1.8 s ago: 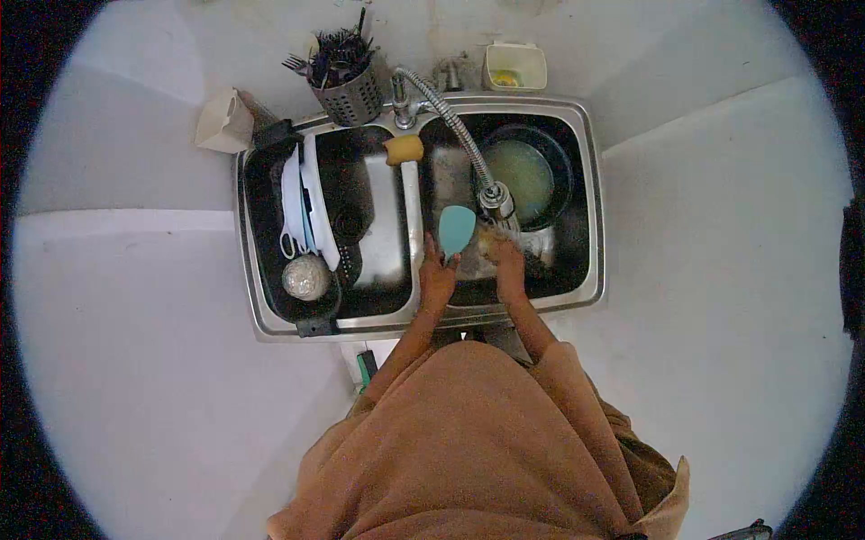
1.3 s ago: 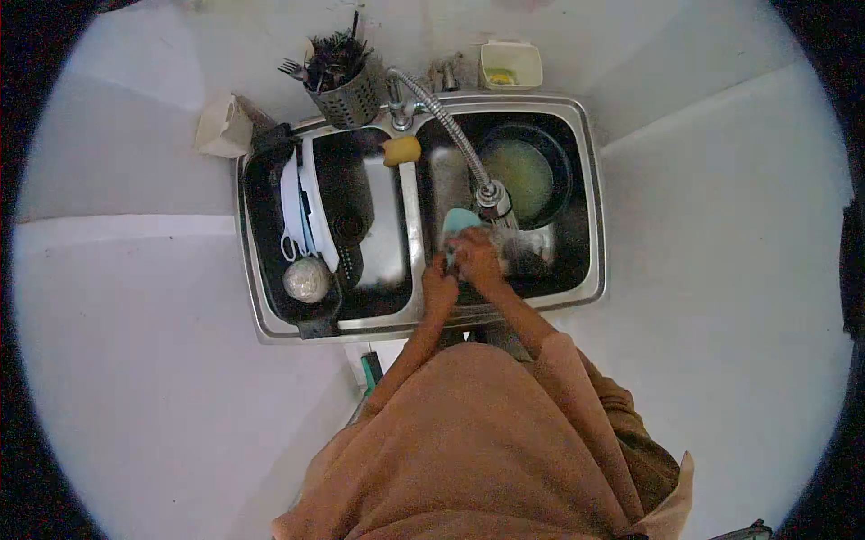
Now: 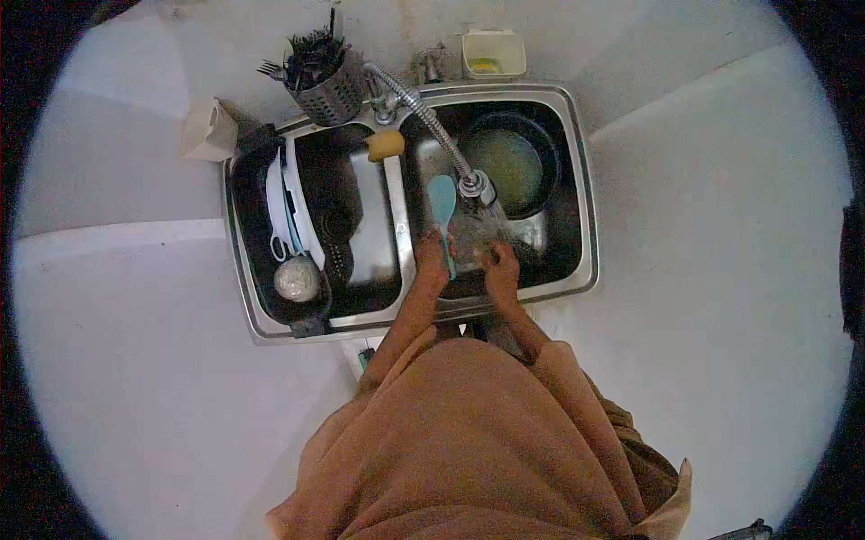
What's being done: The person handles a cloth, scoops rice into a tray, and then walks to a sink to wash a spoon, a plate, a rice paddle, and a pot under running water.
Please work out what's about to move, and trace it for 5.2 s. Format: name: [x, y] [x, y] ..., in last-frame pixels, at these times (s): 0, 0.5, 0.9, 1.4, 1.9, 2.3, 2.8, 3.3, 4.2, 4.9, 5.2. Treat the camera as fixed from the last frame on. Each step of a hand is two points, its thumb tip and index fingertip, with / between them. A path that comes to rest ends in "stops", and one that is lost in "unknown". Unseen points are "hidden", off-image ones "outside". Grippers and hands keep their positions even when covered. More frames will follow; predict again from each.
turquoise rice paddle: [443, 211] [436, 223] [434, 212] [442, 210] [442, 224] [447, 229] [443, 217] [443, 227] [490, 222] [494, 222] [497, 230]
green and yellow sponge: [484, 254] [460, 218] hidden hidden hidden hidden hidden [488, 61] stops
left hand: [438, 228]/[449, 230] [429, 233]/[446, 243] [429, 228]/[441, 223] [437, 230]/[443, 222] [448, 239]/[450, 245] [456, 245]/[451, 249] [446, 237]/[446, 235] [453, 243]/[451, 241] [510, 238]/[498, 219] [502, 227]/[490, 213] [503, 231]/[497, 230]
right hand: [475, 253]/[480, 247] [444, 222]/[447, 222] [453, 236]/[449, 222] [463, 257]/[455, 241] [449, 221]/[448, 210] [459, 223]/[454, 212] [507, 223]/[506, 210] [493, 66]/[503, 58] [496, 207]/[492, 194] [504, 224]/[501, 212] [510, 218]/[510, 207]

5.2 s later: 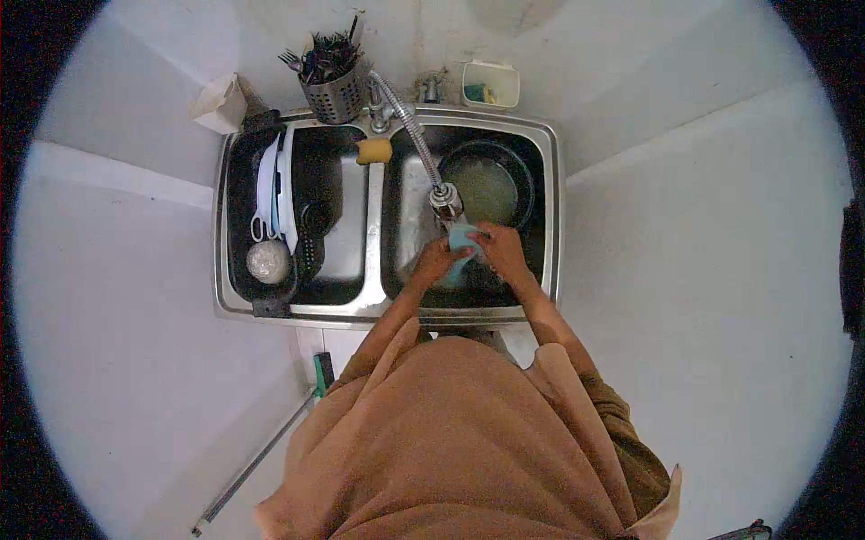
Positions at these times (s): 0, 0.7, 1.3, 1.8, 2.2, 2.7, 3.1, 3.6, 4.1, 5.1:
turquoise rice paddle: [462, 247] [450, 246] [445, 246] [396, 254] [269, 269] [248, 189] [254, 179] stops
black pot: [485, 188] [485, 188] [485, 188] [485, 188] [485, 188] [485, 188] [485, 188] [484, 190] [454, 212] [440, 235]
left hand: [468, 249]/[463, 248] [450, 268]/[441, 250] [438, 268]/[425, 230] [391, 268]/[388, 258] [277, 285]/[280, 276] [251, 204]/[237, 189] [248, 205]/[242, 192] [254, 274]/[250, 264] [281, 278]/[273, 268] [276, 270]/[271, 262]
right hand: [475, 236]/[477, 226] [456, 233]/[457, 224] [470, 244]/[472, 233] [461, 281]/[467, 267] [457, 286]/[462, 272] [450, 293]/[457, 282] [480, 281]/[485, 274] [479, 250]/[479, 241] [437, 249]/[446, 240] [481, 229]/[476, 233]

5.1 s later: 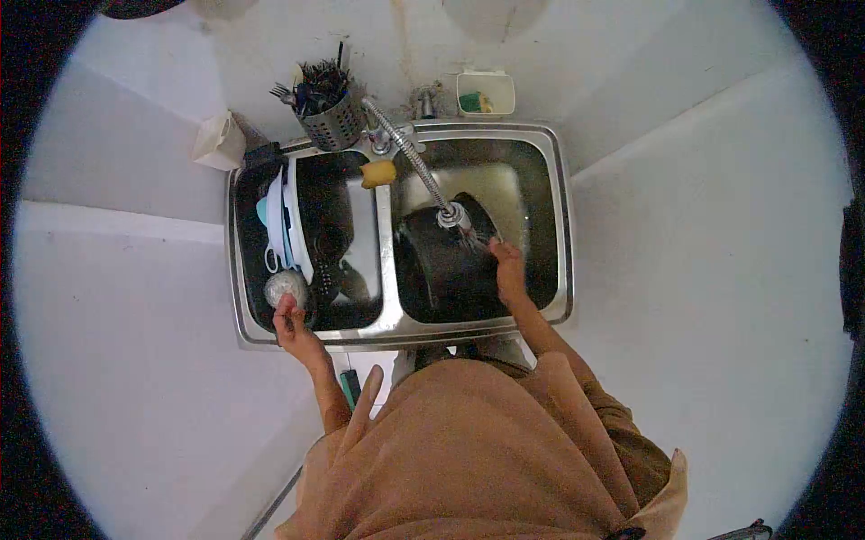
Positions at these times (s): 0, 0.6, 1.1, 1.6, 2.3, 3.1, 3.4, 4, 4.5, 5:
black pot: [453, 251] [514, 221] [489, 252] [478, 271] [465, 262] [477, 229] [476, 229] [474, 224] [467, 213] [460, 224]
dark scouring pad: [488, 279] [488, 279] [488, 279] [488, 279] [488, 279] [488, 279] [488, 279] [488, 279] [494, 271] [516, 267]
left hand: [296, 305]/[289, 297] [295, 303]/[292, 293] [291, 303]/[289, 293] [303, 305]/[302, 295] [445, 306]/[440, 282] [464, 279]/[464, 261] [465, 282]/[463, 261] [455, 278]/[458, 265] [433, 258]/[438, 244] [433, 269]/[436, 261]
right hand: [493, 242]/[488, 246] [556, 210]/[544, 218] [519, 243]/[519, 247] [480, 277]/[494, 271] [481, 289]/[481, 280] [466, 247]/[459, 236] [459, 242]/[454, 231] [509, 252]/[511, 256] [492, 269]/[497, 255] [524, 276]/[523, 259]

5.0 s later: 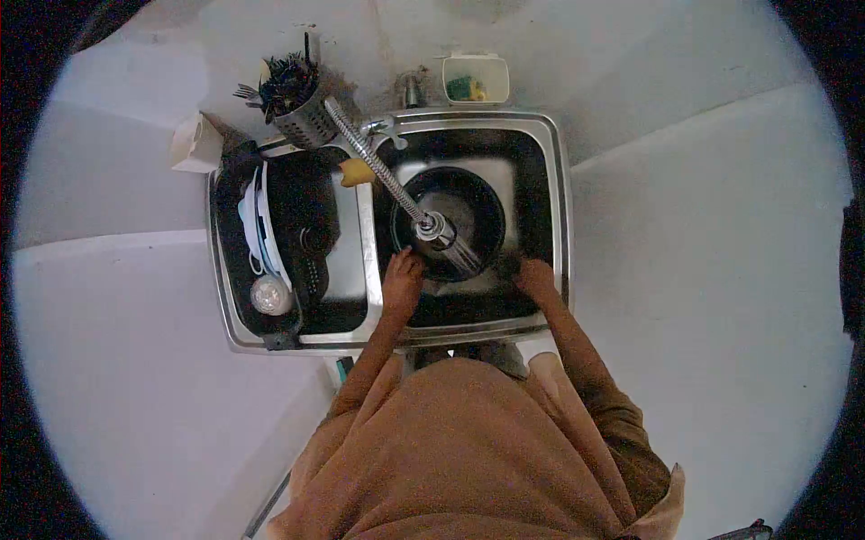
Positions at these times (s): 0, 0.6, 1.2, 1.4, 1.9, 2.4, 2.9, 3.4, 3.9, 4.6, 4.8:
green and yellow sponge: [465, 88] [465, 88] [485, 79] [513, 135] [438, 259] [474, 254] [467, 273] hidden hidden hidden [460, 264]
black pot: [447, 224] [446, 249] [447, 248] [448, 248] [449, 247] [446, 251] stops
dark scouring pad: [510, 266] [495, 197] stops
left hand: [418, 274]/[421, 265] [431, 312]/[432, 297] stops
right hand: [518, 277]/[517, 258] [487, 107]/[495, 105] [500, 81]/[506, 84] [531, 136]/[528, 139] [452, 249]/[445, 237] [461, 250]/[460, 247] [460, 259]/[455, 258] [464, 241]/[462, 237] [463, 249]/[462, 244] [464, 246]/[465, 247] [457, 249]/[456, 249]

